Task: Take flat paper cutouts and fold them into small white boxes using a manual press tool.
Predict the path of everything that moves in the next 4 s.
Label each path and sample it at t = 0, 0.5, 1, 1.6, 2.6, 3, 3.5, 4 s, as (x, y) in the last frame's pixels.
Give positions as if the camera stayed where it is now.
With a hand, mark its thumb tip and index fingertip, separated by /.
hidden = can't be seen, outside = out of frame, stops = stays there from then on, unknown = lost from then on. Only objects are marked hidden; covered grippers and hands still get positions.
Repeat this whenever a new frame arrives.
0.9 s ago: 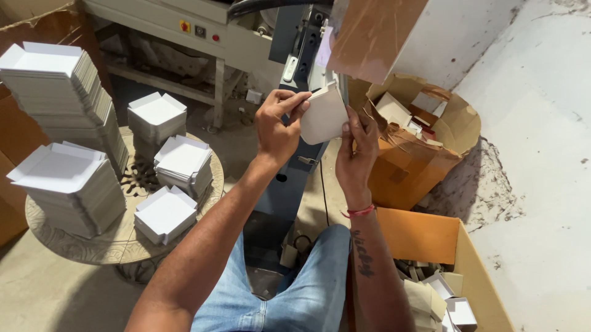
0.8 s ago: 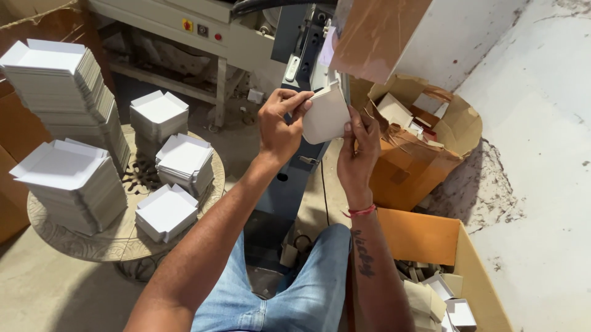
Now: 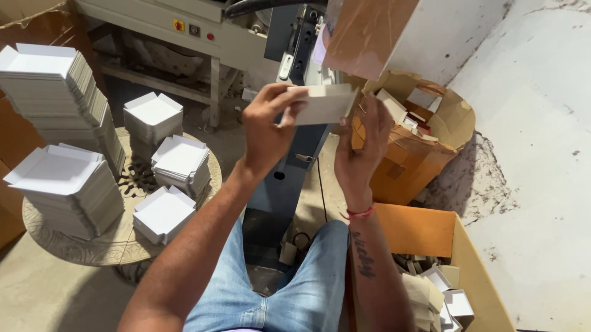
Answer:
small white cardboard box: (323, 104) (318, 113) (321, 113) (318, 110) (330, 116) (318, 110) (319, 114) (360, 150)
left hand: (304, 107)/(311, 92) (298, 98)/(296, 90) (300, 100)/(296, 89) (297, 107)/(295, 91) (310, 109)/(316, 88) (292, 102)/(290, 92) (296, 104)/(294, 94) (275, 151)/(272, 136)
right hand: (343, 121)/(354, 101) (344, 120)/(344, 103) (341, 122)/(347, 105) (341, 122)/(347, 102) (344, 122)/(353, 100) (344, 123)/(345, 107) (344, 125)/(349, 108) (378, 179)/(393, 167)

